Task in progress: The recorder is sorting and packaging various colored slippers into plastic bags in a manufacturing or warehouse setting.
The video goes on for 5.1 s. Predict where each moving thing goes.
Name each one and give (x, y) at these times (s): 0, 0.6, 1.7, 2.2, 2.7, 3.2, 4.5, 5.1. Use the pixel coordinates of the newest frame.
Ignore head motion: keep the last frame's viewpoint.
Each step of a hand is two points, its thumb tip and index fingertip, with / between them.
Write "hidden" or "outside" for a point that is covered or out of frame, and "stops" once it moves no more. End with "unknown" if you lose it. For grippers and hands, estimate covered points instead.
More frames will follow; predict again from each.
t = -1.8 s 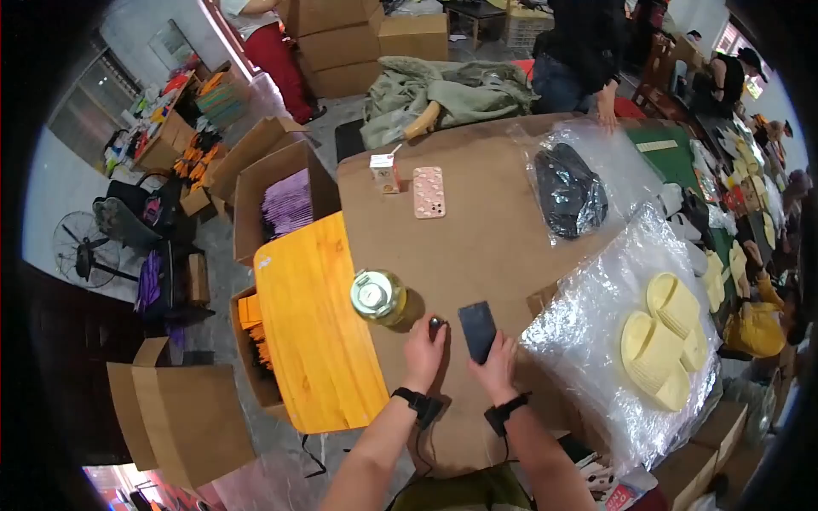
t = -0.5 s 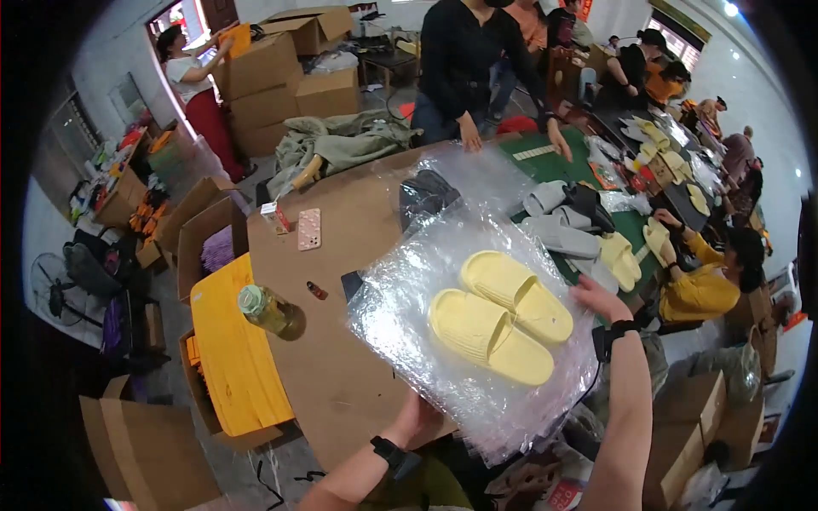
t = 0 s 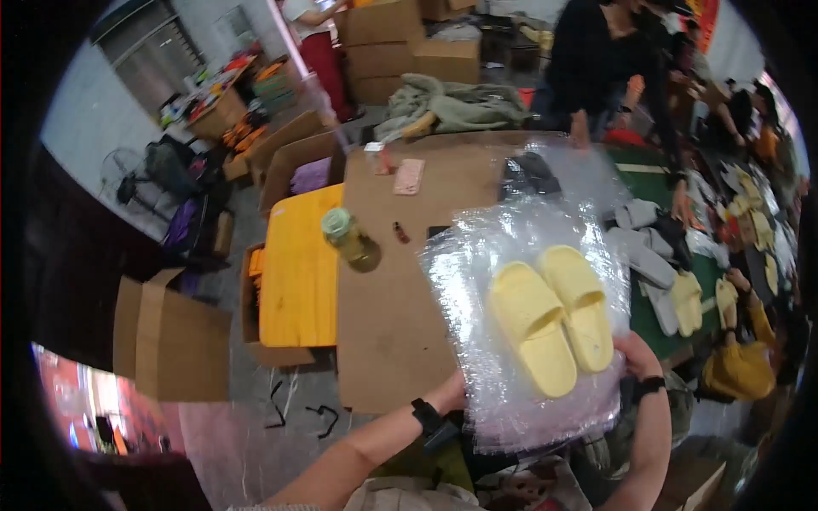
stack of clear plastic bags: (530, 326) (455, 369) (318, 344) (336, 357) (511, 331) (522, 315) (519, 308) (519, 308)
pair of yellow slippers: (552, 317) (461, 391) (291, 361) (315, 381) (534, 332) (537, 305) (459, 240) (459, 240)
printed cardboard box: hidden hidden hidden hidden (343, 340) (343, 340) (339, 336) (333, 301)
green water bottle: (350, 239) (350, 239) (350, 239) (350, 239) (350, 239) (350, 239) (331, 200) (421, 205)
left hand: (483, 359)/(496, 367) (391, 428)/(406, 432) (272, 376)/(273, 365) (283, 389)/(282, 372) (479, 363)/(466, 352) (512, 371)/(478, 345) (279, 405)/(291, 407) (257, 353)/(272, 357)
right hand: (607, 340)/(602, 333) (537, 420)/(536, 405) (387, 365)/(408, 343) (421, 375)/(433, 352) (582, 350)/(591, 331) (575, 315)/(588, 302) (333, 201)/(327, 179) (426, 207)/(425, 181)

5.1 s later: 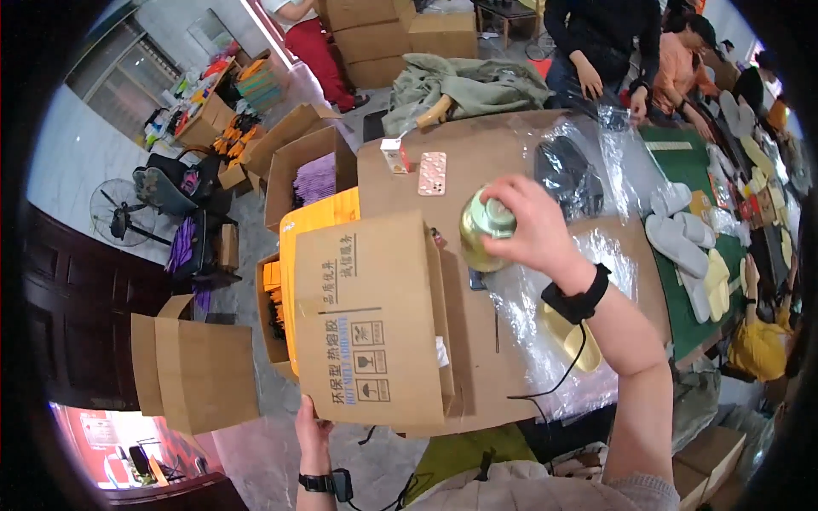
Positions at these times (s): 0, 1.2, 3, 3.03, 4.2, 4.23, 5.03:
printed cardboard box: (371, 319) (361, 302) (358, 296) (353, 297) (364, 292) stops
green water bottle: (486, 230) (447, 237) (455, 239) stops
black smartphone: (477, 277) (477, 277) (477, 277) (477, 277) (477, 277) (477, 277) (492, 253)
small red bottle: (438, 238) hidden (433, 219) (427, 219) (443, 277) (445, 276) (451, 281)
left hand: (300, 396)/(316, 394) (294, 377)/(309, 376) (283, 380)/(285, 377) (283, 384)/(284, 380) (283, 368)/(298, 365) (284, 368)/(298, 365) (419, 430)/(412, 421)
right hand: (491, 232)/(489, 201) (446, 249)/(440, 221) (431, 223)/(425, 220) (429, 225)/(423, 221) (442, 281)/(440, 274) (443, 280)/(442, 273) (473, 282)/(508, 256)

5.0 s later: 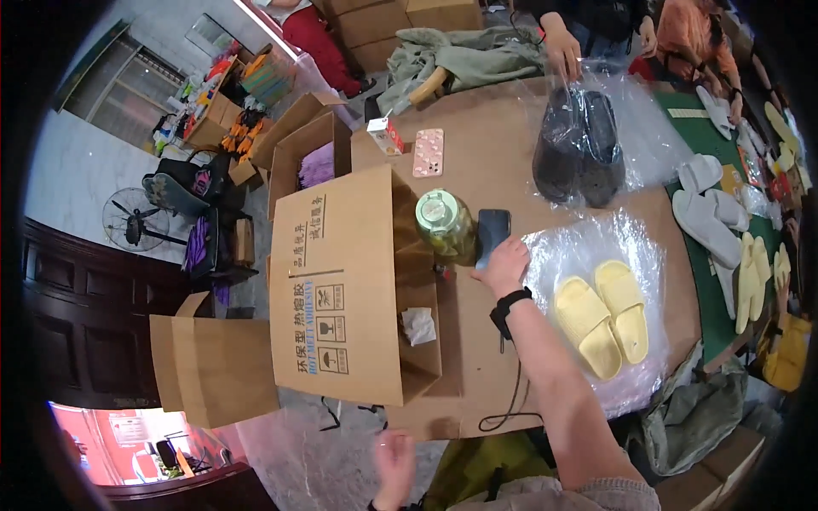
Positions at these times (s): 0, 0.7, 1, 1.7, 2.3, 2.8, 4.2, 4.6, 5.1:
black smartphone: (492, 238) (519, 234) (424, 332) (407, 305) (428, 290) stops
left hand: (405, 438)/(400, 428) (463, 354)/(439, 359) (482, 412)/(466, 385) (415, 455)/(415, 445) (407, 452)/(407, 440) (417, 467)/(414, 458) (502, 461)/(496, 463) (578, 453)/(576, 451) (579, 432)/(583, 419)
right hand: (474, 271)/(514, 240) (502, 265)/(500, 263) (435, 359)/(440, 329) (423, 348)/(432, 320) outside outside (508, 471)/(509, 468) (599, 453)/(590, 445) (623, 423)/(614, 418)

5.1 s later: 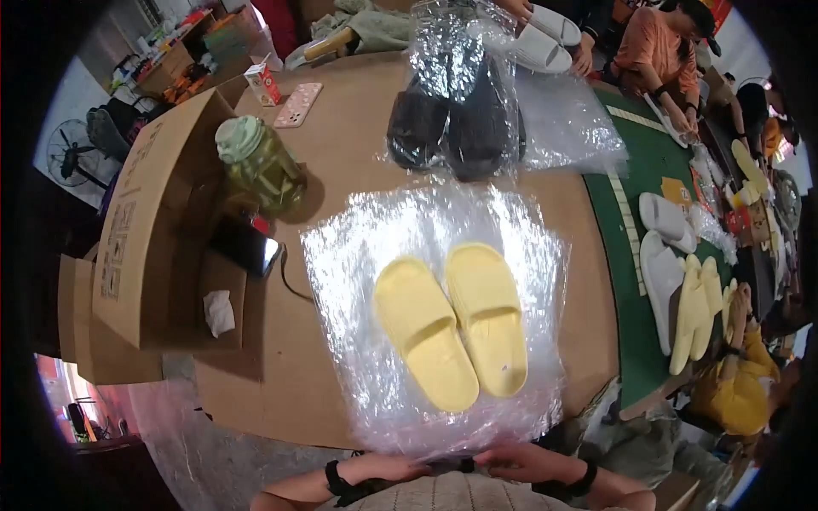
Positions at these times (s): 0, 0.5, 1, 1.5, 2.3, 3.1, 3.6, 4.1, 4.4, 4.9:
pair of yellow slippers: (451, 324) (451, 324) (451, 324) (451, 324) (504, 303) (560, 365) (525, 453) (534, 446) (504, 455) (499, 437)
left hand: (432, 470)/(442, 455) (410, 490)/(415, 481) (410, 422)/(404, 395) (404, 423)/(397, 395) (407, 426)/(400, 399) (435, 411)/(433, 386) (425, 377)/(421, 369) (439, 385)/(431, 377) (451, 397)/(444, 388) (441, 390)/(438, 385)
right hand: (490, 473)/(479, 463) (527, 496)/(526, 494) unknown

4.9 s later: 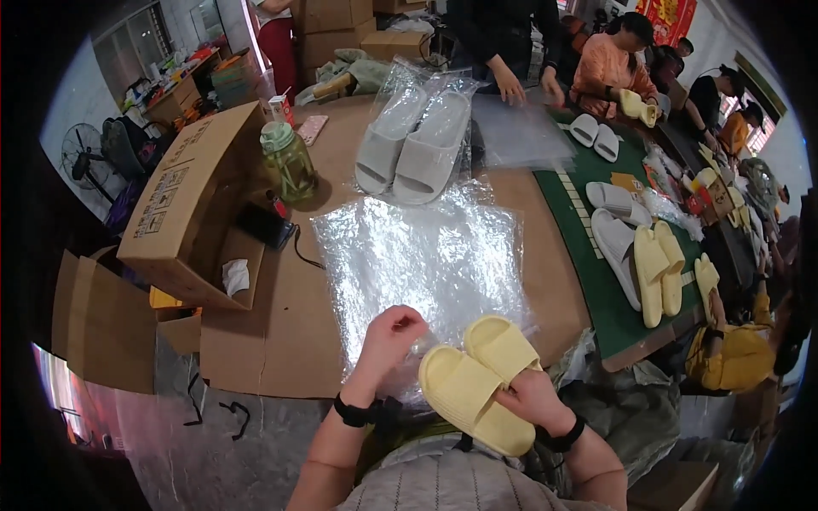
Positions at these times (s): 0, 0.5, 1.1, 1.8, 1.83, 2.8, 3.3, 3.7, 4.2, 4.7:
pair of yellow slippers: (483, 381) (484, 348) (429, 317) (436, 283) (436, 283) (436, 283) (437, 289) (437, 288) (421, 276) (429, 275)
single clear plastic bag: (419, 289) (418, 297) (423, 299) (433, 298) (431, 301) (434, 305) (436, 293) (435, 293) (423, 283) (431, 278)
left hand: (425, 328)/(422, 326) (445, 355)/(444, 347) (446, 382)/(449, 377) (404, 357)/(395, 325) (405, 356)/(395, 320) (383, 400)/(396, 392) (379, 357)/(367, 342) (384, 357)/(365, 329) (371, 356)/(354, 326) (370, 356)/(358, 327)
right hand: (493, 390)/(508, 390) (482, 360)/(502, 368) (434, 320)/(452, 328) (457, 379)/(457, 349) (464, 400)/(458, 375) (530, 361)/(522, 355) (507, 323)/(517, 306) (450, 338)/(452, 327) (418, 284)/(422, 282) (421, 270)/(424, 271)

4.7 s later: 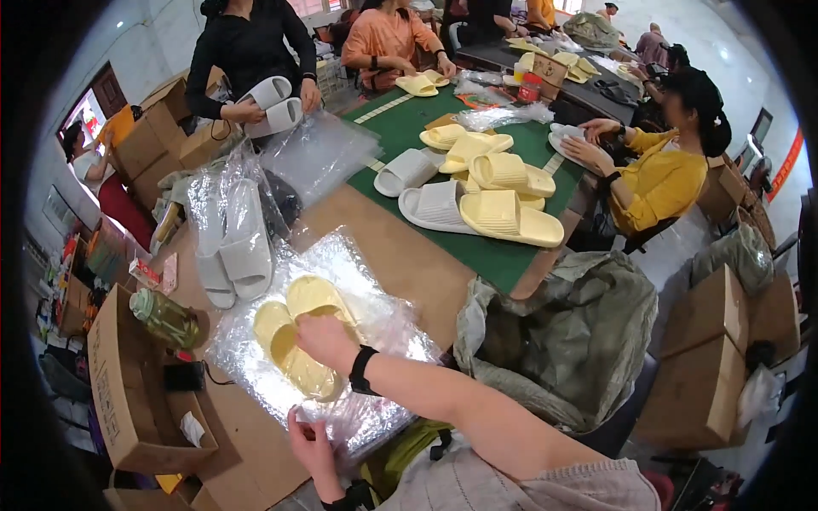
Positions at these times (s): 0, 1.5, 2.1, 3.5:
pair of yellow slippers: (511, 202) (514, 204) (513, 215) (333, 330)
left hand: (321, 424)/(296, 409) (334, 423)/(312, 409) (333, 423)/(312, 409) (348, 419)/(314, 399)
right hand: (303, 333)/(308, 332) (547, 220)/(551, 206) (530, 209)/(533, 201) (323, 332)/(316, 320)

